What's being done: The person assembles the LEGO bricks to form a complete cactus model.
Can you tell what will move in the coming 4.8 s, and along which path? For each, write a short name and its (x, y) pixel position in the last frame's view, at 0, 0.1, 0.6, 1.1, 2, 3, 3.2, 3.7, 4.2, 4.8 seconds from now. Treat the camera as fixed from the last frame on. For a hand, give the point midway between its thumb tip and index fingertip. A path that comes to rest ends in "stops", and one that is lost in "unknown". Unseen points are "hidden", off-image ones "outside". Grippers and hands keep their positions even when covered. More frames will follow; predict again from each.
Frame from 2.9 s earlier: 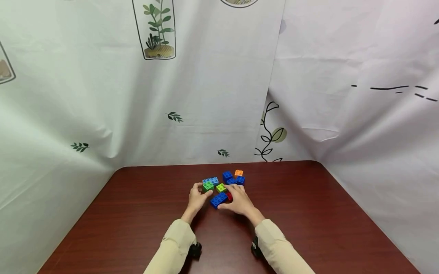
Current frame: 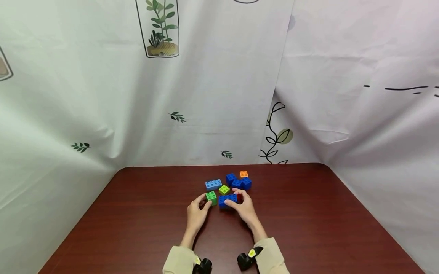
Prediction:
long dark blue brick: (228, 201) (229, 200) (234, 207) (234, 206) (235, 198) (231, 194) (230, 192) (224, 193) stops
right hand: (227, 199) (228, 199) (231, 197) (225, 209) (229, 199) (227, 189) (225, 189) (218, 190) stops

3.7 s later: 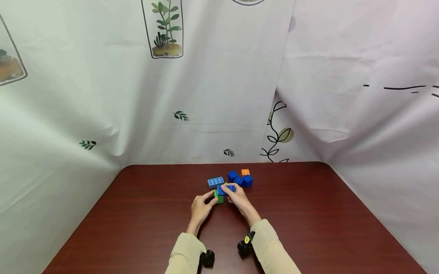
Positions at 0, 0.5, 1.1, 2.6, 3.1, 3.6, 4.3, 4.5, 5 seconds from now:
green square brick: (219, 198) (221, 199) (220, 199) (220, 199) (221, 200) (223, 201) (227, 201) stops
left hand: (212, 197) (213, 196) (213, 196) (214, 195) (214, 198) (215, 199) (214, 194) (216, 192) (221, 188)

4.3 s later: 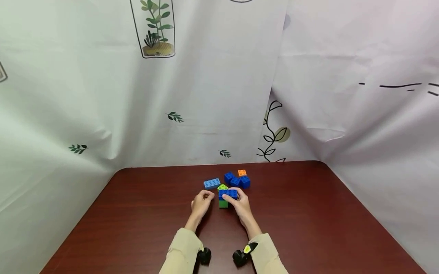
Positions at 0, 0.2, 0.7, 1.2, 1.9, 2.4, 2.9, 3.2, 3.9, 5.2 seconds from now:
left hand: (210, 196) (212, 194) (217, 190) (218, 190) (214, 188) (210, 185) (216, 188) (218, 190) (220, 192) (221, 194)

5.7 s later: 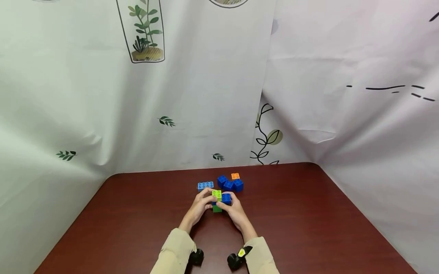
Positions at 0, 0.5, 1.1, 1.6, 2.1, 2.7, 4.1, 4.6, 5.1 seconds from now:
left hand: (213, 197) (212, 195) (198, 186) (193, 182) (197, 183) (202, 185) (194, 189) stops

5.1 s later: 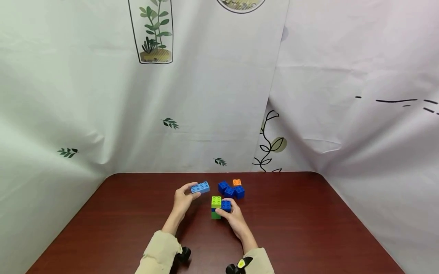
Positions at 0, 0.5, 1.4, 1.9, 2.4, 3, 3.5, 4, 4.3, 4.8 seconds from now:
long light blue brick: (200, 188) (205, 192) (209, 197) stops
left hand: (194, 190) (200, 193) (205, 192) (208, 195) stops

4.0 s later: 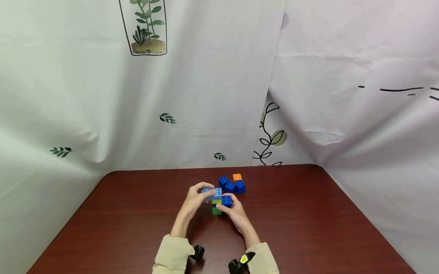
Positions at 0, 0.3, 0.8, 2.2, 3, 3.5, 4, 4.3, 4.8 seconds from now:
right hand: (216, 202) (216, 202) (217, 202) (216, 203) (223, 196) (230, 194) (240, 186) stops

